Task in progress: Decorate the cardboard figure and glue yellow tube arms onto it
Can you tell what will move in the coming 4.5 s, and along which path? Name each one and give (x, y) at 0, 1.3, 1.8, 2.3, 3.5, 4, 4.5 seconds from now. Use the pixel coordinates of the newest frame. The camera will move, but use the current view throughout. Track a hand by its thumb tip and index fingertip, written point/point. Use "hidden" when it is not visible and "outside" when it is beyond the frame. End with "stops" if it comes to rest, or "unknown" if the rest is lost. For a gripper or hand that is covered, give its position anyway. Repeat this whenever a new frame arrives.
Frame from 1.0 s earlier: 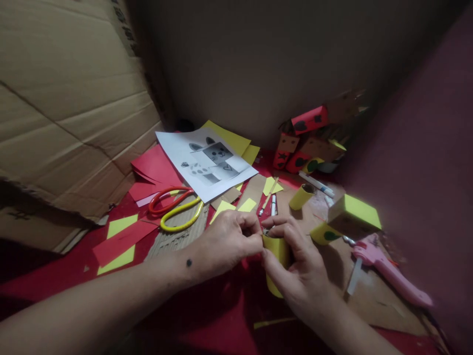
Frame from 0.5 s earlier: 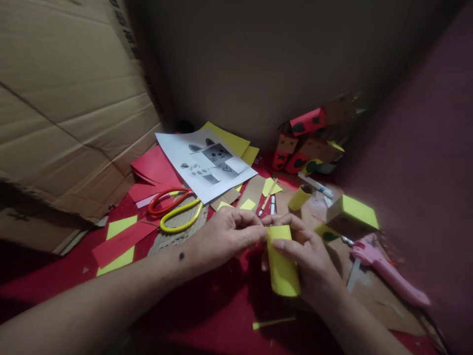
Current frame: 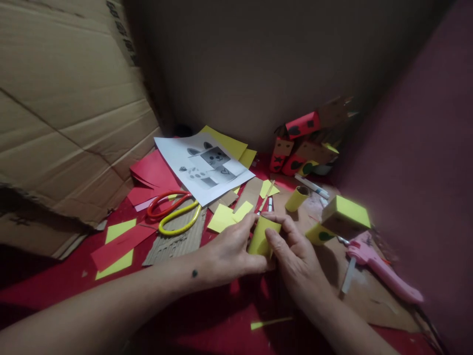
long yellow cardboard tube: (263, 240) (264, 232) (264, 233) (265, 240) (274, 245) (275, 242) (278, 242)
red and yellow handled scissors: (177, 211) (177, 211) (177, 211) (177, 211) (133, 242) (153, 244) (207, 258)
left hand: (276, 264)/(268, 230) (271, 257)/(272, 236) (272, 256)/(270, 239) (266, 249)/(272, 229) (93, 252)/(107, 246) (145, 263)/(160, 249) (174, 271)/(196, 250)
right hand: (267, 227)/(262, 219) (262, 239)/(266, 214) (261, 244)/(267, 210) (259, 251)/(265, 226) (263, 253)/(266, 232) (263, 248)/(271, 227) (264, 252)/(274, 231)

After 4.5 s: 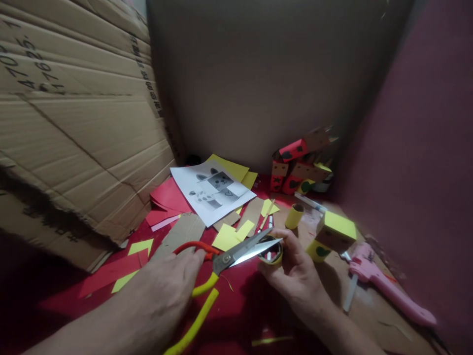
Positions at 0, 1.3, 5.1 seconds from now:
red and yellow handled scissors: (211, 271) (182, 258) hidden
left hand: (183, 283)/(202, 266) (163, 280)/(177, 261) unknown
right hand: (260, 264)/(266, 243) (265, 261)/(265, 236) (267, 256)/(268, 242)

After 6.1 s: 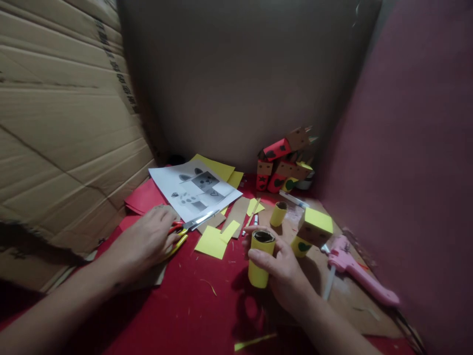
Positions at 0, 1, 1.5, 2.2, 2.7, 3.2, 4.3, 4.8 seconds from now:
long yellow cardboard tube: (260, 259) (243, 262) (246, 263) (246, 253) (243, 257) (244, 256) (274, 233) (278, 231)
cardboard figure with yellow-topped box head: (313, 230) (313, 230) (313, 230) (316, 231) (310, 230) (308, 230) (309, 240) (310, 238)
left hand: (189, 230)/(186, 232) (253, 278)/(259, 250) (253, 282)/(257, 267) (254, 275)/(251, 260) (258, 274)/(256, 253) (257, 269)/(256, 251) (275, 246)/(278, 227) (277, 243)/(279, 216)
right hand: (248, 253)/(247, 233) (252, 272)/(258, 229) (328, 254)/(351, 237) (304, 229)/(335, 206) (296, 222)/(309, 205) (300, 227)/(306, 204) (295, 248)/(307, 210) (291, 250)/(301, 221)

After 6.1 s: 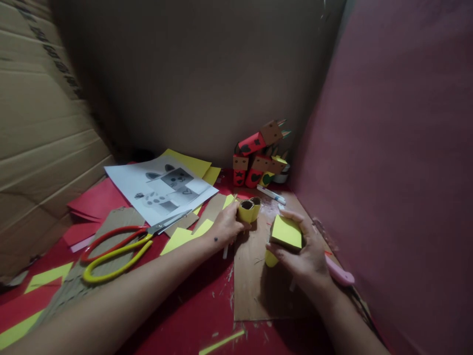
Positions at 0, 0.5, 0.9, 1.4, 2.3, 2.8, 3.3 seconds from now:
long yellow cardboard tube: (246, 212) (248, 215) (248, 230) (252, 230) (254, 230) (255, 233) (223, 200)
left hand: (249, 227)/(249, 212) (250, 233)/(250, 215) (251, 242)/(251, 224) (255, 243)/(254, 224) (256, 244)/(255, 224) (244, 244)/(253, 225) (227, 214)/(229, 204)
right hand: (268, 242)/(280, 215) (268, 244)/(283, 209) (273, 247)/(287, 210) (269, 248)/(286, 210) (269, 249)/(285, 212) (268, 249)/(285, 208) (314, 257)/(322, 227)

